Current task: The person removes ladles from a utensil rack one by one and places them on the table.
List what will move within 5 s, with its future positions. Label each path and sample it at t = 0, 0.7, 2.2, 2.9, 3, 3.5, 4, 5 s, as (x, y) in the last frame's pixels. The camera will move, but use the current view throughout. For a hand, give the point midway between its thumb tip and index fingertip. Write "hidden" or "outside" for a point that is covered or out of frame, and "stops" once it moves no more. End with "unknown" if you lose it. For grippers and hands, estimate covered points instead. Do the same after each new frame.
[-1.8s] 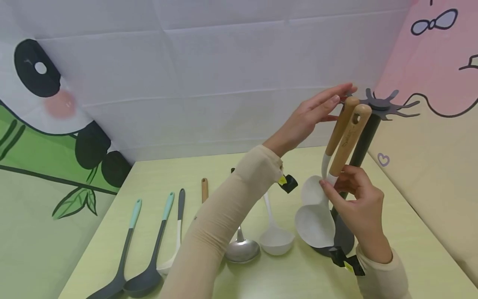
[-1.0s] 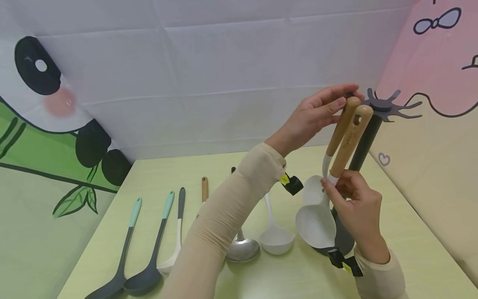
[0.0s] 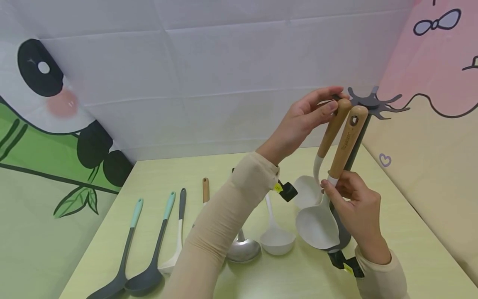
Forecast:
white spouted ladle with wooden handle: (332, 183) (333, 180) (341, 177) (344, 180) (344, 180) (354, 181) (360, 183) (361, 184)
dark gray utensil rack: (349, 164) (337, 165) (327, 166) (324, 166) (324, 166) (324, 166) (323, 167) (319, 167)
left hand: (332, 99) (326, 100) (321, 103) (321, 104) (321, 104) (322, 105) (323, 105) (319, 111)
right hand: (320, 179) (320, 176) (327, 173) (329, 174) (330, 174) (339, 174) (345, 178) (350, 178)

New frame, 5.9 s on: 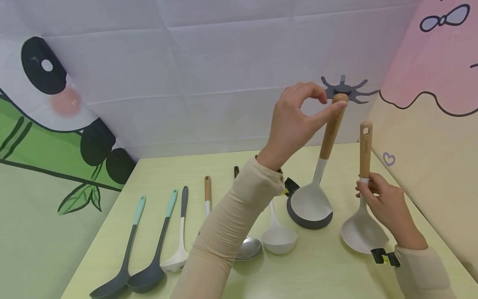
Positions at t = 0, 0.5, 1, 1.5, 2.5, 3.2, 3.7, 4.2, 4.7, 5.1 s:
white spouted ladle with wooden handle: (364, 186) (363, 188) (361, 190) (359, 190) (354, 189) (353, 192) (351, 192) (350, 194) (349, 197) (348, 198)
right hand: (351, 181) (350, 182) (348, 182) (345, 181) (339, 179) (337, 181) (336, 183) (334, 185) (332, 187) (331, 189)

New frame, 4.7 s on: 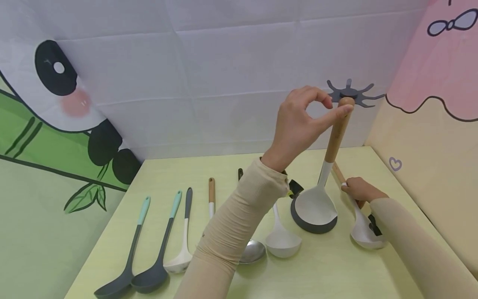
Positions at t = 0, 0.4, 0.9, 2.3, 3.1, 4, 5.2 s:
white ladle with wooden handle: (327, 166) (327, 166) (327, 166) (327, 166) (326, 168) (329, 164) (338, 170)
left hand: (331, 112) (331, 112) (330, 111) (320, 102) stops
right hand: (337, 191) (336, 193) (337, 193) (315, 174) (311, 176) (315, 172) (323, 178)

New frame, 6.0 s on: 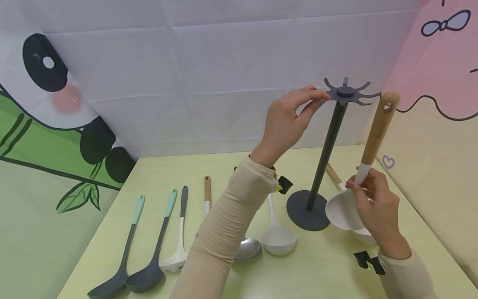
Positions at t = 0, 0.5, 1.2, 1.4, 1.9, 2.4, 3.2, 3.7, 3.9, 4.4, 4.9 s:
white ladle with wooden handle: (364, 169) (375, 169) (397, 167) (403, 166) (416, 167) (420, 172) (411, 181) (403, 184) (402, 184) (396, 184) (390, 184)
right hand: (347, 177) (360, 177) (382, 175) (388, 174) (401, 176) (407, 179) (401, 188) (395, 191) (393, 190) (387, 190) (382, 189)

